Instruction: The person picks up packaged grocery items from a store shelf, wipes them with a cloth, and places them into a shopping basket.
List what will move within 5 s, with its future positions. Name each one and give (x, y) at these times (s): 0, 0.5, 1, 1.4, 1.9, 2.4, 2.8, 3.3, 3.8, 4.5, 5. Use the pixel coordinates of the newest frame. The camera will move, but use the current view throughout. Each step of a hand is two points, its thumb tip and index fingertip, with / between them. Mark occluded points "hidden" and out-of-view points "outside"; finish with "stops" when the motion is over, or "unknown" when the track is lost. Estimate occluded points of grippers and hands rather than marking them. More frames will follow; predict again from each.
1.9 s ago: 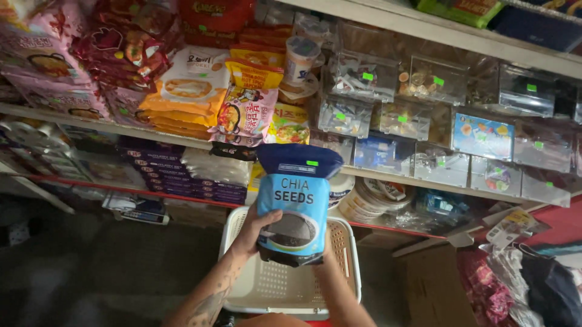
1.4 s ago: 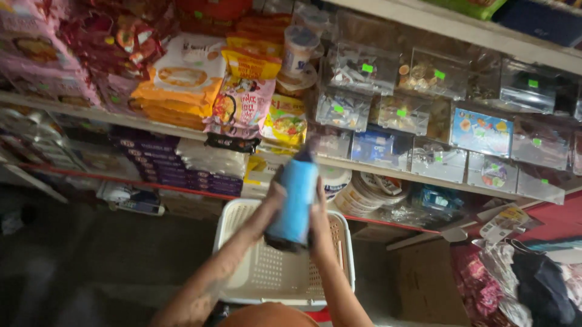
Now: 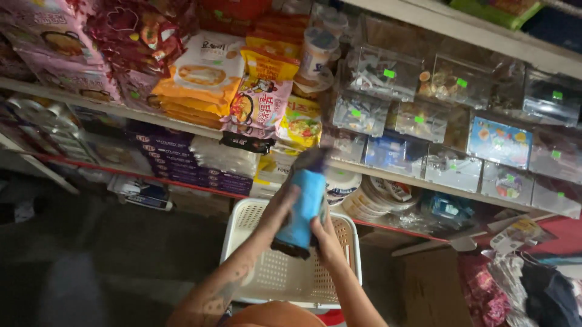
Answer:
blue chia seeds bag: (302, 204) (303, 207) (300, 215) (293, 199) (326, 170) outside outside outside outside outside outside
gray wiping cloth: (320, 218) (339, 219) (295, 179) (290, 207) (376, 128) outside outside outside outside outside outside
left hand: (288, 183)/(303, 183) (285, 208)/(296, 213) (292, 228)/(295, 206) (281, 212)/(286, 200) (310, 196)/(313, 179) outside outside outside outside outside outside
right hand: (311, 215)/(320, 196) (323, 214)/(324, 202) (292, 199)/(290, 175) (301, 227)/(292, 206) (323, 209)/(338, 183) outside outside outside outside outside outside

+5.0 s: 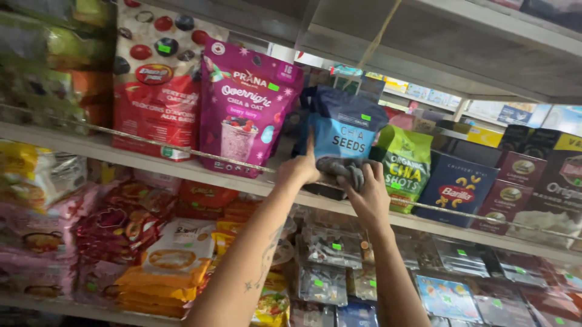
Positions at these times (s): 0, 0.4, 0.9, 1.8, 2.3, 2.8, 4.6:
blue chia seeds bag: (344, 138) (358, 136) stops
gray wiping cloth: (341, 171) (298, 143) (287, 134) outside outside outside (360, 267)
magenta Prana chia and oat pouch: (244, 109) (260, 104) (271, 95) outside outside outside outside
left hand: (319, 178)/(306, 127) (254, 109)/(237, 81) (261, 114)/(230, 102) outside outside outside unknown
right hand: (340, 178)/(356, 165) (305, 124)/(314, 117) (295, 110)/(298, 107) outside outside outside (358, 203)/(352, 208)

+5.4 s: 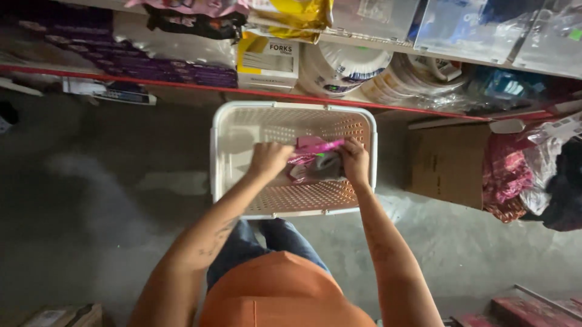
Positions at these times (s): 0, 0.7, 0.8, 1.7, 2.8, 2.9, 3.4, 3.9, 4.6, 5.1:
gray wiping cloth: (326, 168) (334, 165) (330, 161) hidden outside (407, 94) (294, 179) (303, 190) (308, 205) (310, 214)
magenta Prana chia and oat pouch: (314, 153) (313, 151) (297, 167) stops
magenta Prana chia and oat pouch: hidden hidden hidden hidden outside outside (268, 161) (266, 175) (254, 172) (254, 172)
white plastic shopping basket: (294, 160) (294, 160) (294, 160) (294, 160) (294, 160) (294, 160) (294, 160) (294, 160) (260, 161) (218, 166)
red plastic stool: (289, 226) (289, 226) (289, 226) (289, 226) (289, 226) (289, 226) (289, 226) (292, 143) (293, 103) (251, 103)
left hand: (291, 154)/(285, 155) (304, 156)/(303, 157) (314, 150)/(314, 148) unknown

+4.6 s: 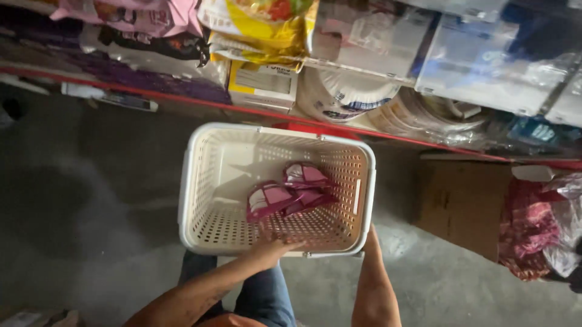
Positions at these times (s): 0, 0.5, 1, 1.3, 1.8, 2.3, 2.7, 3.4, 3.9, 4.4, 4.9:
gray wiping cloth: (326, 240) (327, 247) (346, 194) hidden hidden hidden hidden hidden (285, 230) (275, 255) (336, 237)
white plastic shopping basket: (277, 191) (234, 193) (214, 187) stops
red plastic stool: (318, 131) (275, 129) hidden hidden hidden hidden hidden hidden hidden hidden (273, 240)
red and cream Dan-D Pak berry oatmeal bag: hidden hidden hidden hidden hidden hidden hidden hidden (246, 190) (256, 174) (265, 167)
left hand: (280, 252)/(304, 242) (238, 252)/(264, 241) (238, 172)/(250, 165) unknown
right hand: (362, 218)/(354, 217) (324, 219)/(320, 216) unknown

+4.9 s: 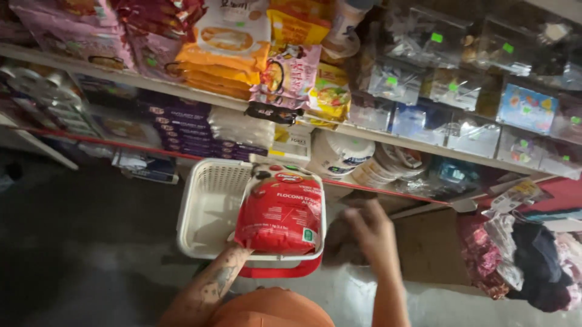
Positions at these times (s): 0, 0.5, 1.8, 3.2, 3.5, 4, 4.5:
gray wiping cloth: (344, 241) (326, 175) (299, 153) (241, 209) (256, 145) (247, 161) (198, 170)
red and cream Dan-D Pak berry oatmeal bag: (282, 207) (297, 186) (257, 170) (284, 148) (294, 162) (268, 151) (269, 161)
left hand: (255, 180)/(283, 184) (230, 205)/(260, 198) (188, 146)/(228, 144) (239, 168)/(278, 170) (238, 170)/(276, 176) (210, 165)/(247, 166) (211, 169)/(240, 173)
right hand: (339, 220)/(345, 213) (271, 232)/(258, 193) (296, 126)/(300, 124) (243, 203)/(246, 167) (249, 140)/(243, 104) (242, 155)/(234, 129) (202, 183)/(195, 150)

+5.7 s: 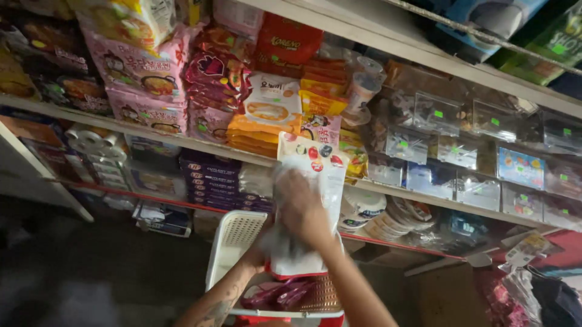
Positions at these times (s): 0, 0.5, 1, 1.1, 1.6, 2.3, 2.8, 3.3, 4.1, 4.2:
gray wiping cloth: (284, 223) (292, 246) (270, 232) (287, 240) (329, 278) (293, 215) (272, 215) (265, 221) (317, 260) (308, 289)
red and cream Dan-D Pak berry oatmeal bag: (307, 204) (301, 201) (287, 199) (296, 202) (303, 199) (297, 190) (292, 199) (287, 200) stops
left hand: (271, 219)/(292, 216) (268, 212)/(294, 210) (251, 213)/(281, 214) (256, 216)/(284, 217) (263, 208)/(284, 206) (294, 221)/(286, 185) (274, 211)/(280, 189) (265, 234)/(269, 211) (272, 213)/(276, 194) (272, 209)/(276, 190)
right hand: (285, 207)/(284, 180) (290, 234)/(285, 207) (276, 251)/(279, 221) (277, 222)/(272, 198) (325, 261)/(321, 247) (278, 257)/(286, 222) (270, 249)/(275, 209) (263, 253)/(259, 222) (325, 214)/(328, 202) (322, 235)/(312, 232)

